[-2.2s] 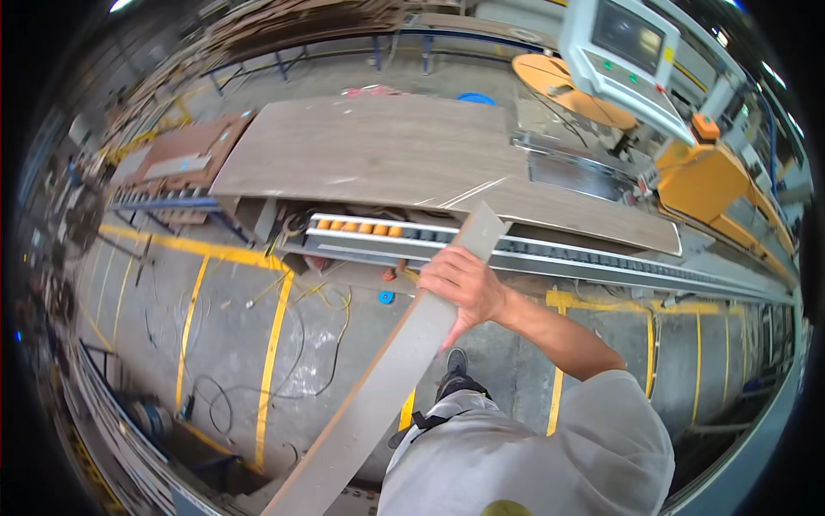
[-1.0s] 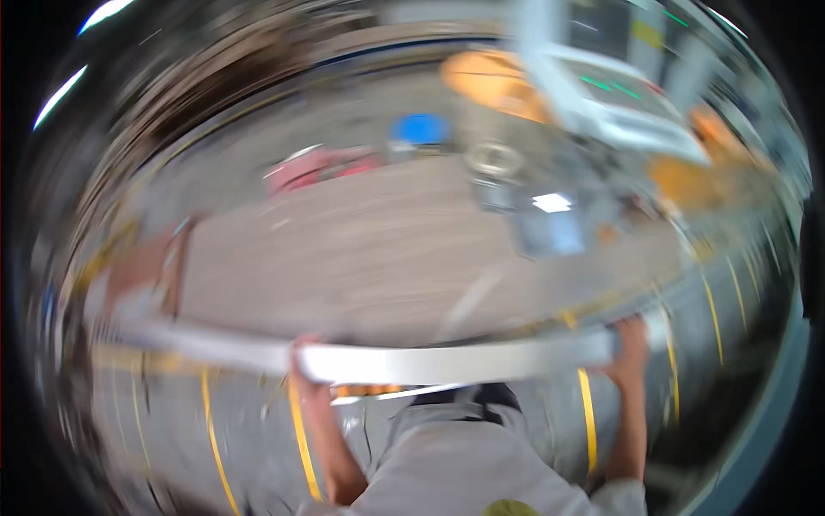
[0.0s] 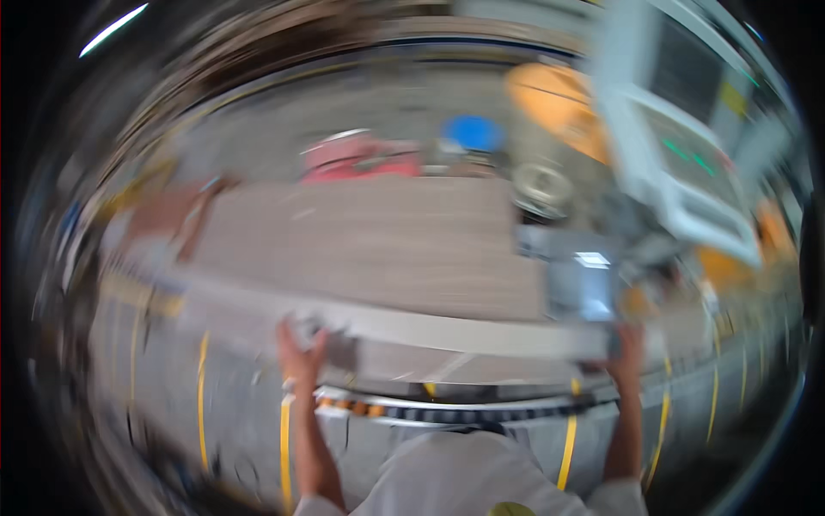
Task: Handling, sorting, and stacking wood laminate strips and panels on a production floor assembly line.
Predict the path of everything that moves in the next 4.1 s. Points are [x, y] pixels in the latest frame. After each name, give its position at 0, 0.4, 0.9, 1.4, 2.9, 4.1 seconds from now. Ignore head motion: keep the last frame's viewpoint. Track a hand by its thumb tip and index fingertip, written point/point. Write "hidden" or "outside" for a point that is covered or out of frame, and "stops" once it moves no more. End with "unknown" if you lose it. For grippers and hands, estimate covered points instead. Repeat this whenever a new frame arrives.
long grey laminate strip: [387, 325] [461, 306] [471, 280] [482, 267] [546, 267] [578, 264]
left hand: [320, 335]/[291, 321] [323, 323]/[302, 279] [370, 306]/[344, 266] [392, 290]/[368, 250] [562, 287]/[536, 232] [417, 281]/[389, 247]
right hand: [590, 359]/[618, 324] [573, 325]/[616, 304] [558, 296]/[596, 300] [559, 280]/[603, 283] [602, 284]/[627, 285] [590, 277]/[621, 280]

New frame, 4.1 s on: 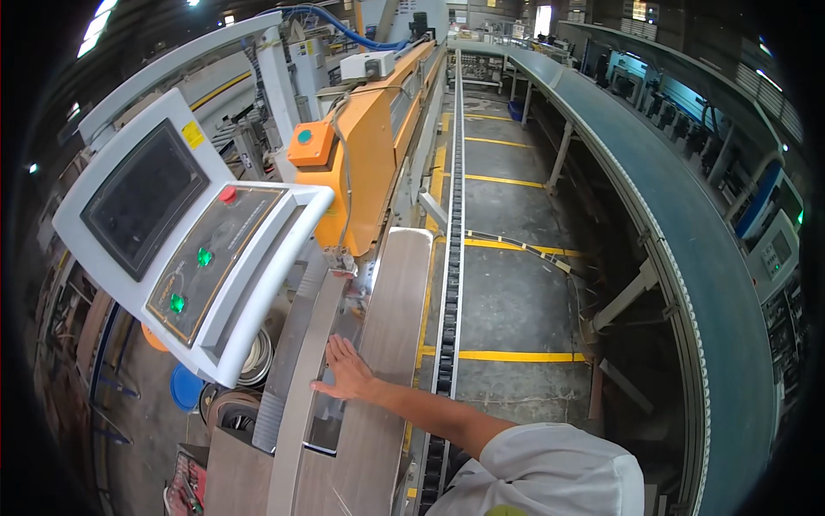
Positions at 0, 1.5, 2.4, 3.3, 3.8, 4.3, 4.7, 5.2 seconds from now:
long grey laminate strip: [299, 393] [295, 426] [300, 395] [309, 350] [298, 334] hidden hidden hidden
left hand: outside outside [298, 498]/[257, 511] [309, 416]/[261, 418] [295, 380]/[253, 383] [305, 337]/[268, 347] [439, 272]/[439, 273] [589, 271]/[580, 266]
right hand: [314, 385]/[330, 344] [327, 365]/[331, 326] [317, 378]/[327, 344] [575, 401]/[585, 390] [567, 375]/[580, 363] [571, 348]/[583, 341] [578, 329]/[585, 327] [651, 307]/[653, 306]

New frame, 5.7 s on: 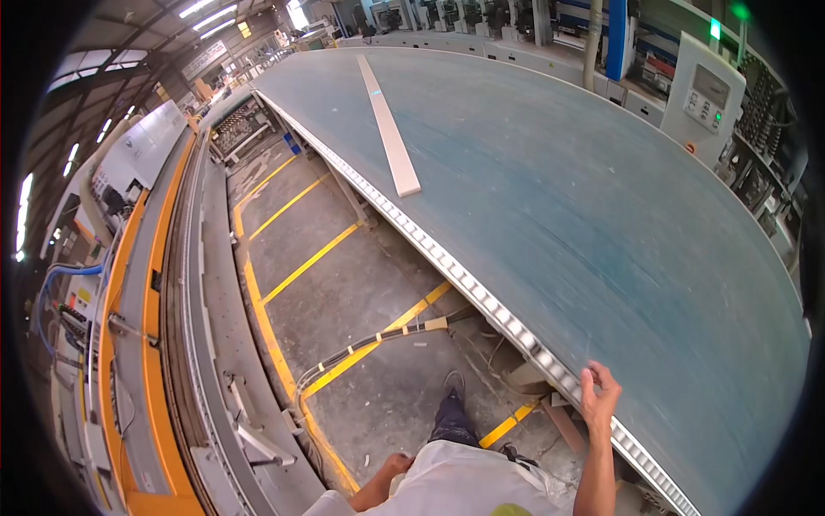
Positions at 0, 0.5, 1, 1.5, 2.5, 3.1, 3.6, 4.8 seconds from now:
long grey laminate strip: [384, 116] [384, 116] [396, 119] [371, 127] [486, 328] [567, 465] hidden hidden
left hand: [415, 458]/[414, 454] [368, 375]/[369, 384] [384, 350]/[382, 355] [439, 289]/[446, 295] [505, 441]/[514, 440] [510, 295]/[533, 297] [635, 437]/[651, 427] unknown
right hand: [586, 371]/[589, 364] [457, 249]/[481, 236] [463, 255]/[487, 230] [490, 381]/[520, 348] outside/[550, 506] outside unknown

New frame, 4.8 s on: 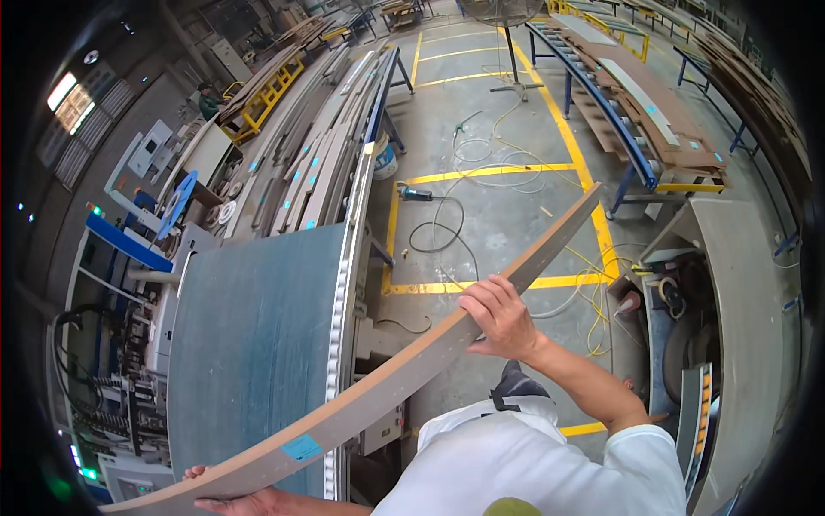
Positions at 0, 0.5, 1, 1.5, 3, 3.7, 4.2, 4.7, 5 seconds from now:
long grey laminate strip: [374, 393] [370, 236] [365, 126] [383, 73] [333, 77] [307, 103] [312, 97] [317, 89] [316, 87]
left hand: [200, 502]/[184, 475] [191, 328]/[178, 306] [241, 156]/[234, 151] [298, 79]/[294, 78] [304, 102]/[305, 104] [297, 111]/[301, 115] [301, 110]/[300, 118] [304, 114]/[291, 115] [304, 112]/[290, 114]
right hand: [472, 348]/[464, 303] [452, 218]/[449, 177] [428, 126]/[428, 103] [427, 80]/[426, 66] [360, 54]/[350, 52] [332, 68]/[321, 69] stops

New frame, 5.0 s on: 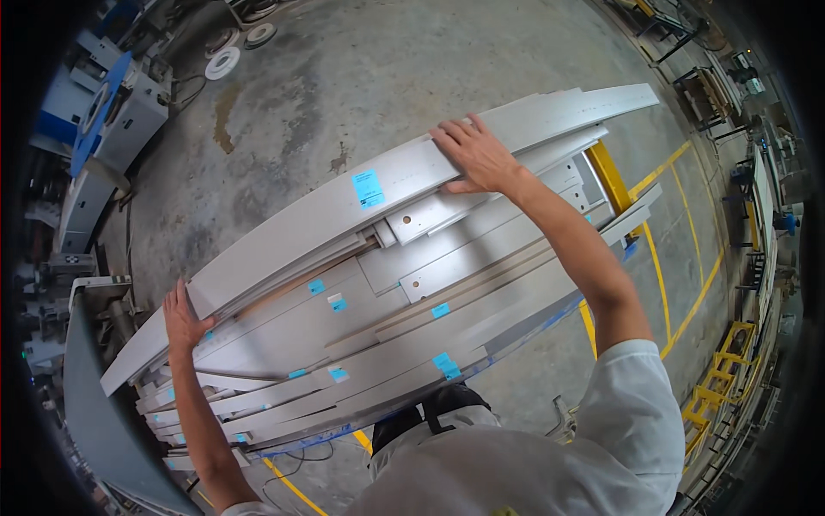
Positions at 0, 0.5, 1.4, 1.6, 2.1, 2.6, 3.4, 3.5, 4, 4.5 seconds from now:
short grey drilled panel: [483, 252] [483, 252] [483, 252] [483, 252] [492, 247] [518, 232] [473, 362] [468, 364] [492, 392] [483, 393]
short grey drilled panel: [458, 235] [458, 235] [458, 235] [458, 235] [458, 235] [458, 235] [458, 235] [458, 235] [458, 235] [477, 227]
left hand: [211, 325]/[183, 286] [362, 379]/[332, 356] [381, 380]/[352, 366] [379, 364]/[354, 356] [389, 290]/[373, 300] [383, 287]/[372, 289] [427, 395]/[428, 371] [423, 396]/[425, 373] [439, 422]/[443, 399] [438, 419]/[443, 396]
right hand: [447, 185]/[438, 136] [452, 271]/[464, 239] [493, 279]/[509, 247] [534, 233]/[553, 217] [559, 204]/[574, 203] [587, 190]/[586, 191] [559, 279]/[558, 288] [557, 264]/[563, 271] [517, 229]/[511, 179] [530, 212]/[526, 193]

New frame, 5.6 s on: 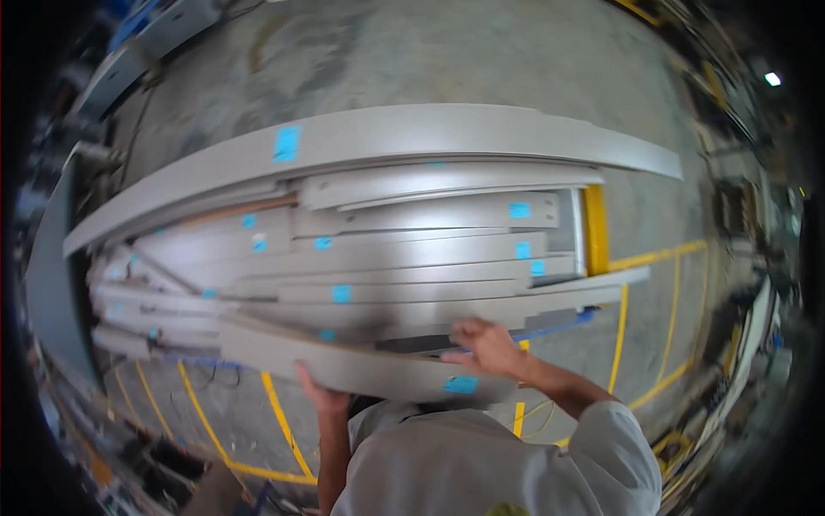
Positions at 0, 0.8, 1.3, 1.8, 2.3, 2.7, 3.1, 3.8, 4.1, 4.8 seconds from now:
short grey drilled panel: [367, 368] [364, 379] [363, 378] [365, 375] [358, 376] [336, 400] [280, 420] [270, 486] hidden hidden
short grey drilled panel: [432, 214] [432, 214] [435, 214] [422, 239] [391, 315] [298, 445] [275, 465] [250, 502] outside outside
left hand: [297, 365]/[315, 341] [304, 379]/[329, 358] [304, 384]/[328, 362] [302, 384]/[327, 361] [296, 392]/[330, 362] [288, 408]/[313, 372] [292, 425]/[308, 392] [267, 479]/[259, 456] [263, 494]/[250, 477] outside/[240, 515]
right hand: [448, 359]/[458, 337] [492, 234]/[506, 189] [502, 229]/[512, 189] [505, 239]/[506, 224] [537, 276]/[540, 264] [415, 387]/[429, 374] [353, 413]/[356, 404] [273, 466]/[251, 440] [237, 478]/[224, 464] [197, 480]/[192, 460]

